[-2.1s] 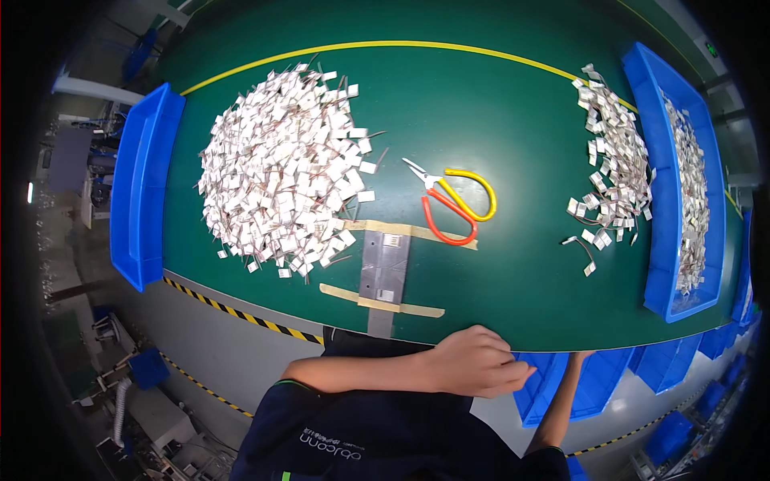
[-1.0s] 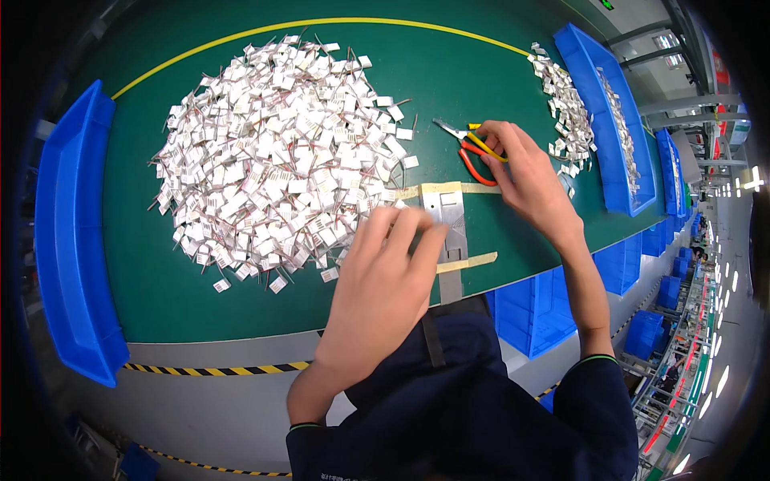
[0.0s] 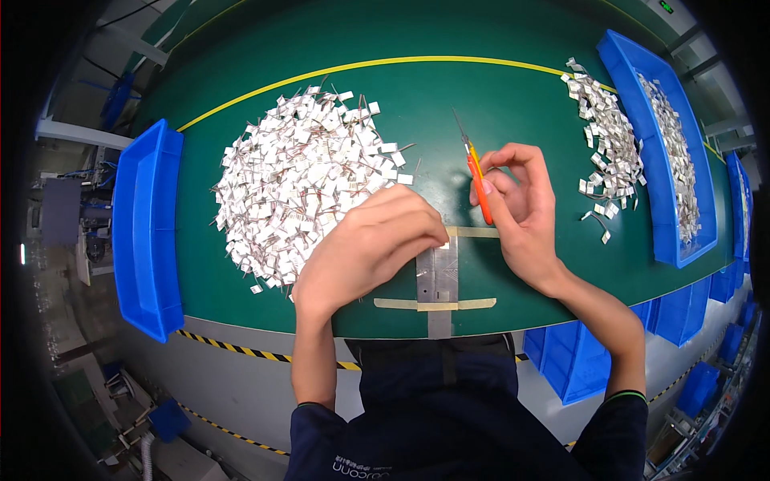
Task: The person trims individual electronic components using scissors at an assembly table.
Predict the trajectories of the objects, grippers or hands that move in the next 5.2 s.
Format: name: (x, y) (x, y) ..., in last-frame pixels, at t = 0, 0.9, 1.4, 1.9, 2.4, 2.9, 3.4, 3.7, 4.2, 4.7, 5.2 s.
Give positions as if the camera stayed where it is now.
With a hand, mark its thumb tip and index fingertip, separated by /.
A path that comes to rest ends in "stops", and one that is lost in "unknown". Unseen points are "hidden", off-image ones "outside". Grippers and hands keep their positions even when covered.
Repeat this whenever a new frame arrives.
scissors with orange and yellow handles: (475, 172) (484, 221) (481, 214) (486, 221) (497, 226) (495, 239) (487, 249) (479, 252) (497, 283) (496, 288) (494, 291)
small white component with wire leads: (443, 245) (450, 239) (448, 230) (444, 227) (460, 237) (460, 252) (453, 264) (449, 268) (446, 297) (441, 304) (439, 307)
left hand: (432, 253)/(444, 244) (437, 238)/(436, 221) (451, 243)/(448, 221) (437, 238)/(434, 219) (448, 245)/(445, 230) (445, 250)/(441, 243) (436, 252)/(432, 248) (433, 253)/(428, 255) (435, 280)/(434, 282) (437, 282)/(434, 287) (439, 287)/(433, 291)
right hand: (482, 188)/(493, 157) (460, 248)/(448, 175) (454, 235)/(449, 175) (453, 240)/(452, 176) (468, 244)/(472, 183) (467, 261)/(468, 194) (462, 270)/(458, 210) (460, 273)/(457, 220) (492, 293)/(478, 271) (500, 307)/(473, 280) (495, 297)/(473, 282)

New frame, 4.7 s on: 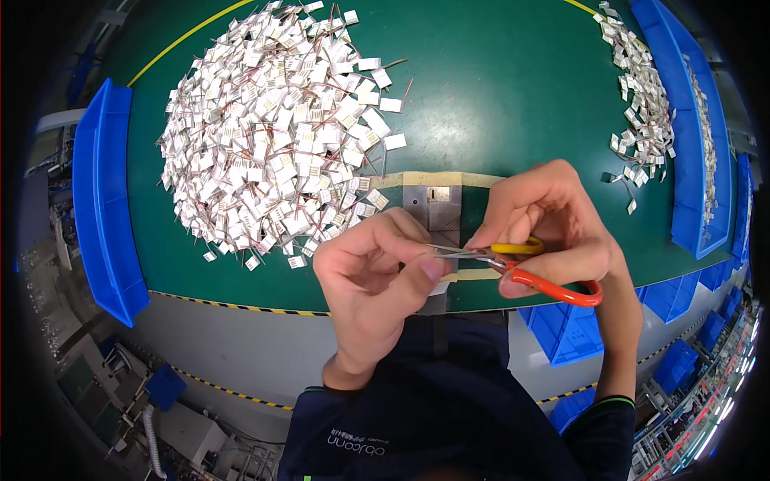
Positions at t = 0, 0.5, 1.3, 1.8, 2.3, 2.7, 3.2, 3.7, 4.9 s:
scissors with orange and yellow handles: (511, 263) (509, 267) (512, 265) (536, 220) (533, 198) (526, 204) (500, 170) (626, 192) (483, 222)
small white component with wire leads: (439, 287) (437, 291) (446, 286) (407, 289) (367, 292) (371, 291) hidden hidden hidden
small white component with wire leads: (632, 206) (632, 206) (632, 206) (632, 206) (632, 206) (632, 206) (632, 206) hidden (476, 233)
left hand: (434, 257)/(429, 261) (437, 263)/(428, 267) (445, 262)/(432, 266) (446, 287)/(432, 287) (359, 263)/(349, 273) (362, 261)/(354, 270) (216, 169)/(187, 143) (235, 184)/(232, 170) (438, 296)/(439, 277)
right hand: (517, 292)/(482, 251) (511, 277)/(484, 256) (517, 273)/(490, 255) (522, 229)/(504, 202) (518, 205)/(497, 185) (512, 216)/(494, 197) (488, 199)/(470, 150) (614, 192)/(634, 174) (468, 258)/(465, 201)

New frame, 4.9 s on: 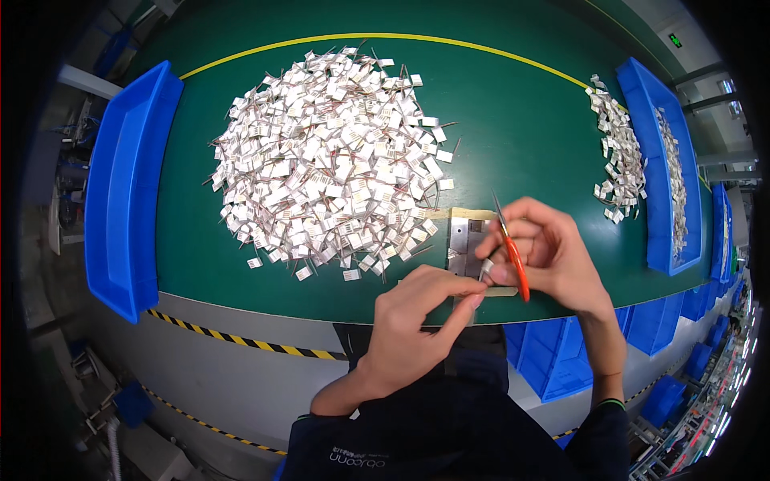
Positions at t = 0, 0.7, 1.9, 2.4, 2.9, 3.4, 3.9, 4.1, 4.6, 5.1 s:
scissors with orange and yellow handles: (509, 244) (499, 216) (492, 214) (518, 211) (517, 270) (514, 267) (512, 268) (510, 269) (512, 267) (513, 262)
small white component with wire leads: (486, 268) (455, 241) (469, 237) (460, 237) (459, 240) (468, 244) (464, 241) (466, 238) (475, 234) (475, 233)
left hand: (473, 303)/(477, 285) (453, 274)/(468, 249) (452, 282)/(463, 261) (449, 286)/(462, 263) (450, 296)/(459, 268) (454, 296)/(459, 275) (454, 283)/(459, 276) (452, 298)/(458, 274) (454, 296)/(463, 273) (457, 291)/(464, 273)
right hand: (498, 271)/(497, 229) (485, 229)/(489, 204) (479, 225)/(482, 199) (509, 216)/(503, 192) (514, 271)/(506, 270) (508, 270)/(501, 269) (509, 274)/(505, 268) (505, 276)/(510, 267) (506, 273)/(509, 268) (501, 269)/(517, 269)

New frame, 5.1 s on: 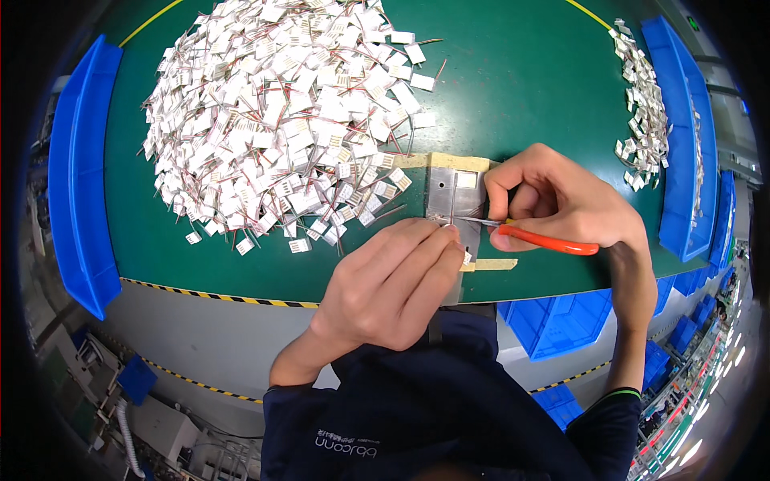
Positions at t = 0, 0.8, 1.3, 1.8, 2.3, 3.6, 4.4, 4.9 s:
scissors with orange and yellow handles: (515, 231) (511, 235) (507, 238) (570, 217) (508, 196) (520, 206) (547, 174) (540, 189)
small white component with wire leads: (466, 180) (467, 180) (465, 179) (467, 272) (466, 250) (481, 232) (500, 196) (498, 208)
left hand: (439, 264)/(448, 242) (437, 265)/(449, 242) (439, 267)/(450, 243) (439, 268)/(458, 252) (448, 233)/(462, 214) (421, 203)/(422, 189) (480, 207)/(477, 186) (482, 204)/(479, 189)
right hand: (498, 239)/(520, 239) (504, 245)/(504, 229) (500, 246)/(508, 238) (546, 236)/(541, 212) (475, 246)/(484, 181) (492, 235)/(496, 181) (503, 211)/(517, 153) (498, 221)/(516, 163)

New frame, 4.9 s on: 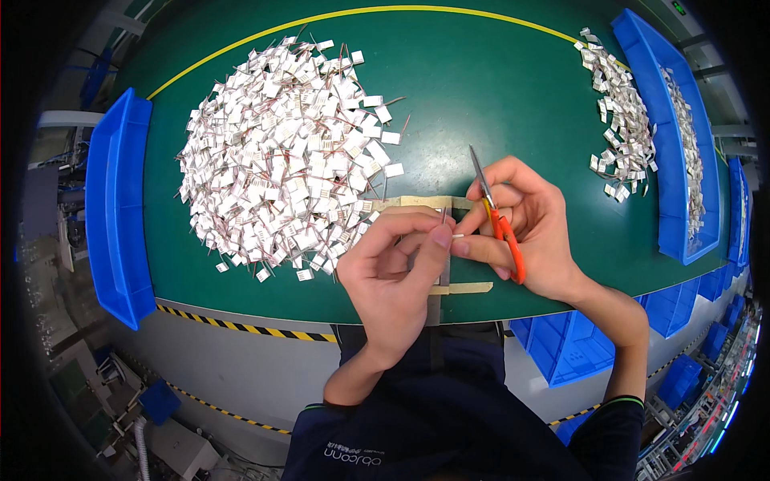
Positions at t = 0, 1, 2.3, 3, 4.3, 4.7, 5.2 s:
scissors with orange and yellow handles: (496, 215) (490, 251) (494, 268) (493, 232) (485, 231) (492, 206) (488, 169)
small white component with wire leads: (457, 237) (435, 282) (431, 288) hidden hidden hidden hidden
left hand: (441, 234)/(438, 222) (428, 253)/(422, 256) (427, 263)/(422, 265) (398, 248)/(385, 214) (407, 219)/(431, 215) (421, 227)/(432, 216) (422, 203)/(420, 195)
right hand: (459, 247)/(473, 195) (489, 288)/(469, 239) (493, 269)/(471, 261) (481, 244)/(462, 213) (472, 242)/(457, 214) (478, 214)/(460, 192) (477, 174)/(462, 156)

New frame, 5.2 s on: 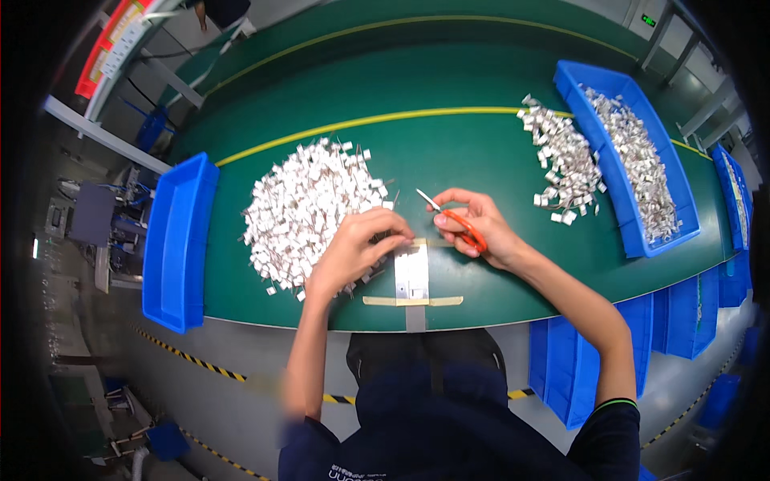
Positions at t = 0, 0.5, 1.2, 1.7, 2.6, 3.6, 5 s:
scissors with orange and yellow handles: (448, 216) (446, 231) (450, 224) (465, 225) (456, 230) (447, 233) (451, 261)
small white component with wire leads: hidden (432, 242) (433, 243) (441, 242) (434, 241) (423, 249) (414, 282)
left hand: (407, 242)/(406, 237) (425, 253)/(419, 245) (429, 250)/(421, 242) (432, 247)/(430, 236) (422, 246)/(423, 241) (413, 257)/(413, 248) (405, 269)/(404, 267)
right hand: (438, 219)/(432, 211) (433, 236)/(429, 217) (435, 235)/(429, 216) (442, 248)/(449, 207) (436, 247)/(443, 212) (429, 251)/(429, 218) (441, 277)/(437, 251)

